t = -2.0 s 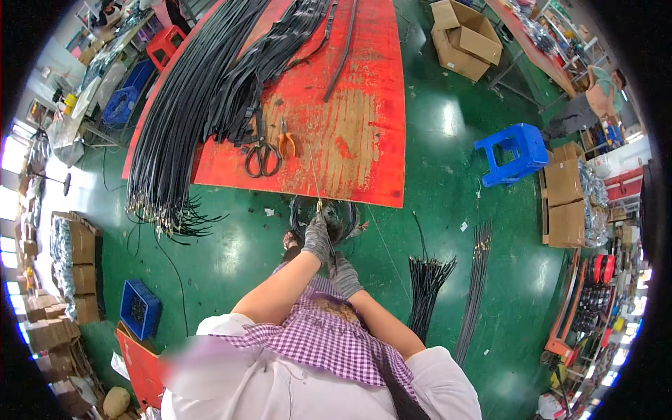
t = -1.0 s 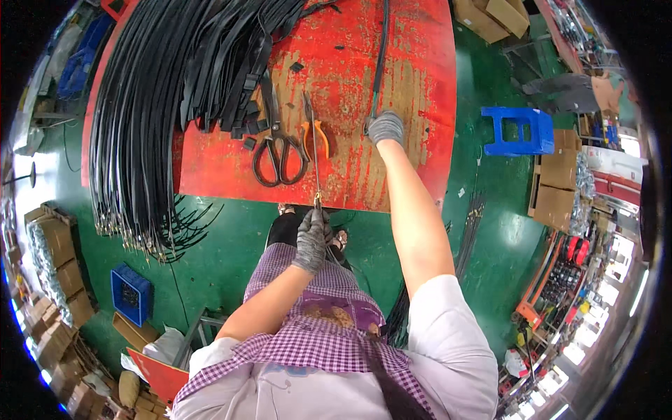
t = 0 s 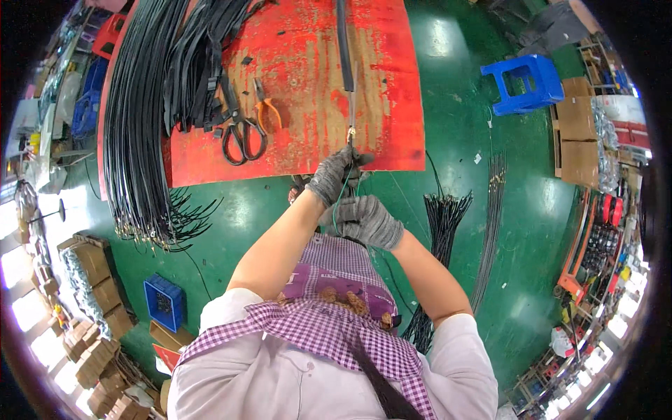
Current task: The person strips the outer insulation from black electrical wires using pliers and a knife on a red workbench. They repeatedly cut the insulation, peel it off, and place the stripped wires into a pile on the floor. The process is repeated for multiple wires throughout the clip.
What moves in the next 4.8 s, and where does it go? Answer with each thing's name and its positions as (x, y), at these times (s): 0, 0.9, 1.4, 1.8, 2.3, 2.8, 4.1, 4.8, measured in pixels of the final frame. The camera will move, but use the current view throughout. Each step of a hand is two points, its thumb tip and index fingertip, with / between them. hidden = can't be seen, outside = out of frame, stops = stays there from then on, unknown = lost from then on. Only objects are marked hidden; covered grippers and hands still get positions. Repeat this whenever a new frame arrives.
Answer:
black cable with brass fitting and metal tip: (351, 138) (355, 124) (349, 126) (307, 171) (298, 202) (293, 198) (362, 179) (395, 211)
pull wire with green cord loop: (341, 199) (361, 147) (349, 142) (376, 125) (356, 119) (361, 116) (335, 163) (381, 191)
left hand: (349, 147)/(354, 156) (352, 135)/(355, 135) (346, 138)/(349, 138) (299, 177)/(306, 186) (287, 208)/(289, 224) (286, 204)/(286, 218) (340, 192)/(349, 193) (381, 243)/(388, 222)
right hand: (338, 232)/(329, 220) (355, 155)/(360, 146) (356, 154)/(350, 158) (369, 124)/(368, 114) (347, 123)/(341, 115) (352, 118)/(349, 109) (348, 188)/(352, 175) (385, 241)/(381, 218)

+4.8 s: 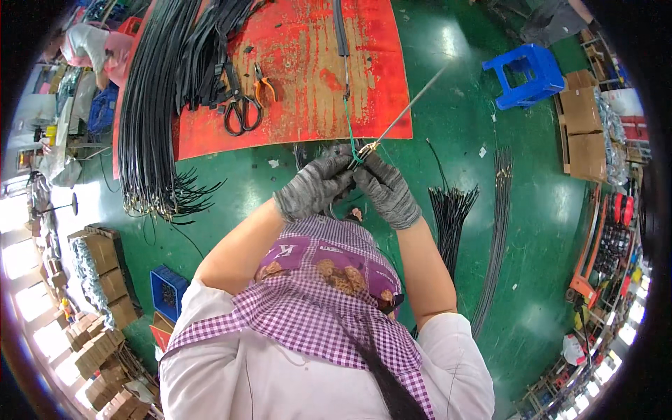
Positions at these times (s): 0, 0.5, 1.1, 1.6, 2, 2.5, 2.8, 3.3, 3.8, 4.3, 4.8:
long flat black sleeve: (340, 28) (340, 28) (340, 28) (340, 28) (355, 21) (357, 28) stops
black cable with brass fitting and metal tip: (366, 151) (384, 149) (377, 132) (376, 163) (374, 191) (361, 153) (357, 141) (362, 145) (363, 137) (359, 106) (356, 89)
pull wire with green cord loop: (351, 131) (373, 123) (371, 125) (366, 133) (364, 141) (357, 125) (351, 125) (361, 126) (357, 118) (354, 90) (354, 80)
left hand: (353, 181)/(361, 163) (378, 173)/(373, 165) (377, 146)/(381, 146) (338, 129)/(344, 126) (358, 37)/(361, 47) (358, 36)/(354, 51) stops
right hand: (358, 180)/(355, 161) (363, 194)/(370, 170) (363, 178)/(379, 150) (379, 201)/(371, 215) (381, 221)/(368, 231) (364, 175)/(354, 185) (363, 163)/(355, 173) (363, 173)/(359, 176) (370, 159)/(362, 169) (363, 126)/(355, 135) (361, 111)/(352, 118)

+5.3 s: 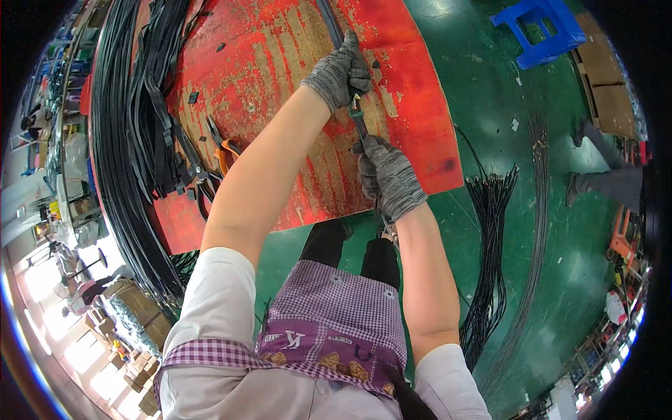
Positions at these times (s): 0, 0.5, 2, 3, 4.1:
orange-handled pliers: (222, 147) (222, 147) (222, 147) (222, 147) (341, 195)
long flat black sleeve: (332, 25) (317, 17) (282, 8) (264, 35) (262, 62)
black cable with brass fitting and metal tip: (357, 108) (345, 110) (333, 117) hidden (342, 195)
pull wire with green cord loop: (356, 113) (342, 103) hidden hidden hidden
left hand: (352, 32)/(351, 57) (338, 24)/(341, 48) (319, 35)/(324, 57) (329, 106)/(336, 108) (338, 152)/(338, 120)
right hand: (370, 140)/(360, 153) (361, 137)/(351, 145) (333, 128)/(337, 135) (322, 163)/(333, 149) (349, 225)/(351, 213)

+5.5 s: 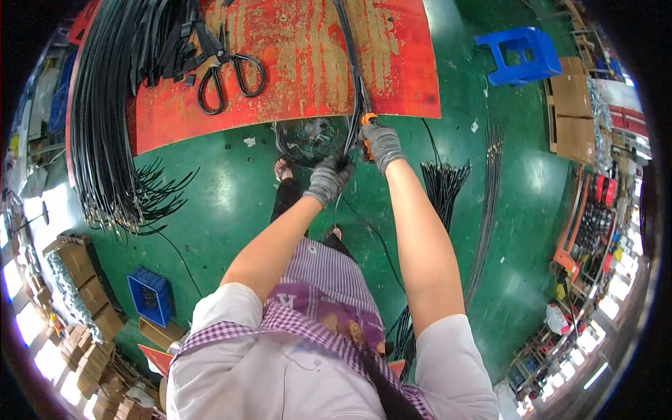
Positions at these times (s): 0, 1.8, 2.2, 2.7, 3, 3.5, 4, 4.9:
long flat black sleeve: (350, 50) (361, 42) (352, 16) outside outside outside outside outside
black cable with brass fitting and metal tip: (348, 149) (353, 178) (355, 185) (336, 183) (336, 168) (322, 191) (335, 143) (328, 153)
left hand: (350, 169)/(345, 160) (363, 190)/(361, 192) (369, 209)/(368, 209) (351, 225)/(353, 219) (347, 205)/(350, 197) (337, 238)/(343, 228) (338, 177)/(342, 164) (334, 174)/(338, 171)
right hand: (362, 131)/(362, 138) (361, 127)/(358, 135) (353, 129)/(353, 129) (351, 124)/(350, 130) (351, 125)/(350, 125) (342, 124)/(340, 132) (350, 128)/(350, 136) (341, 126)/(339, 133)

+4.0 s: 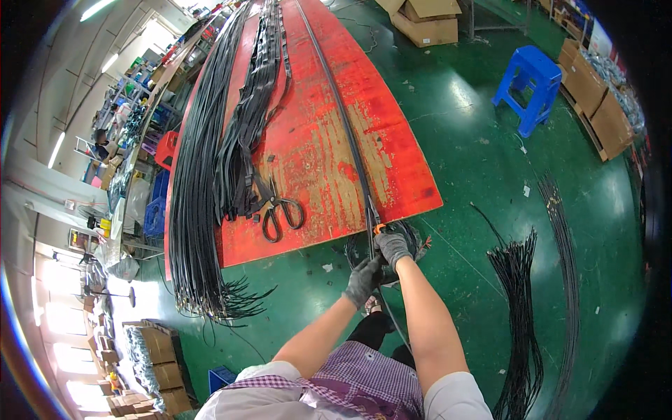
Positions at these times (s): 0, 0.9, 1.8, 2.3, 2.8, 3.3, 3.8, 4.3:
orange-handled pliers: (379, 227) (373, 229) (369, 223) (361, 226) (376, 226) stops
long flat black sleeve: (341, 105) (331, 106) (362, 145) (351, 155) (343, 119) (343, 115) (342, 116) (350, 141)
black cable with brass fitting and metal tip: (372, 255) (370, 265) (361, 258) (353, 277) (378, 286) (371, 295) (368, 254) (367, 248)
left hand: (380, 282)/(382, 271) (378, 281)/(383, 278) (367, 272)/(375, 272) (386, 327)/(388, 325) (389, 310)/(390, 306) (378, 335)/(382, 327) (376, 273)/(372, 261) (369, 261)/(374, 259)
right hand: (374, 240)/(377, 246) (369, 239)/(372, 246) (368, 239)/(370, 236) (363, 232)/(363, 232) (371, 236)/(372, 243) stops

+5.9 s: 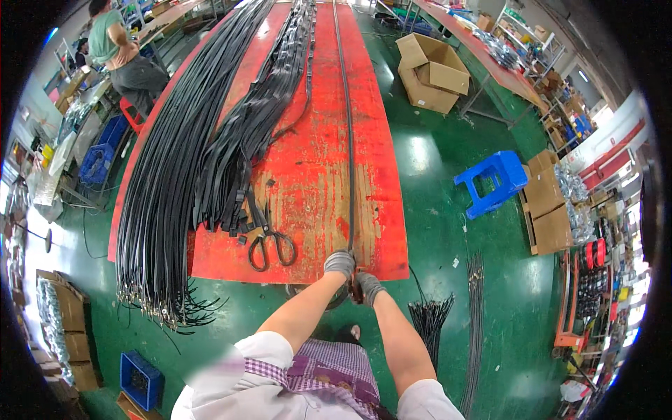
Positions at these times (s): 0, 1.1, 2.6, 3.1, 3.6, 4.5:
orange-handled pliers: (357, 289) (378, 256) (364, 253) (353, 255) (358, 253) (358, 259)
long flat black sleeve: (350, 126) (361, 182) (357, 128) (344, 109) (346, 118) (330, 145)
black cable with brass fitting and metal tip: hidden (363, 267) hidden (343, 256) (347, 272) (347, 282)
left hand: (354, 250)/(347, 257) (361, 247)/(367, 250) (350, 263)/(352, 255) (352, 266)/(353, 268) (343, 287)/(341, 287) (341, 311)/(338, 303)
right hand: (351, 279)/(350, 280) (381, 263)/(380, 265) (354, 259)/(351, 259) (351, 265)/(352, 269) (352, 261)/(354, 264) (352, 266)/(355, 264)

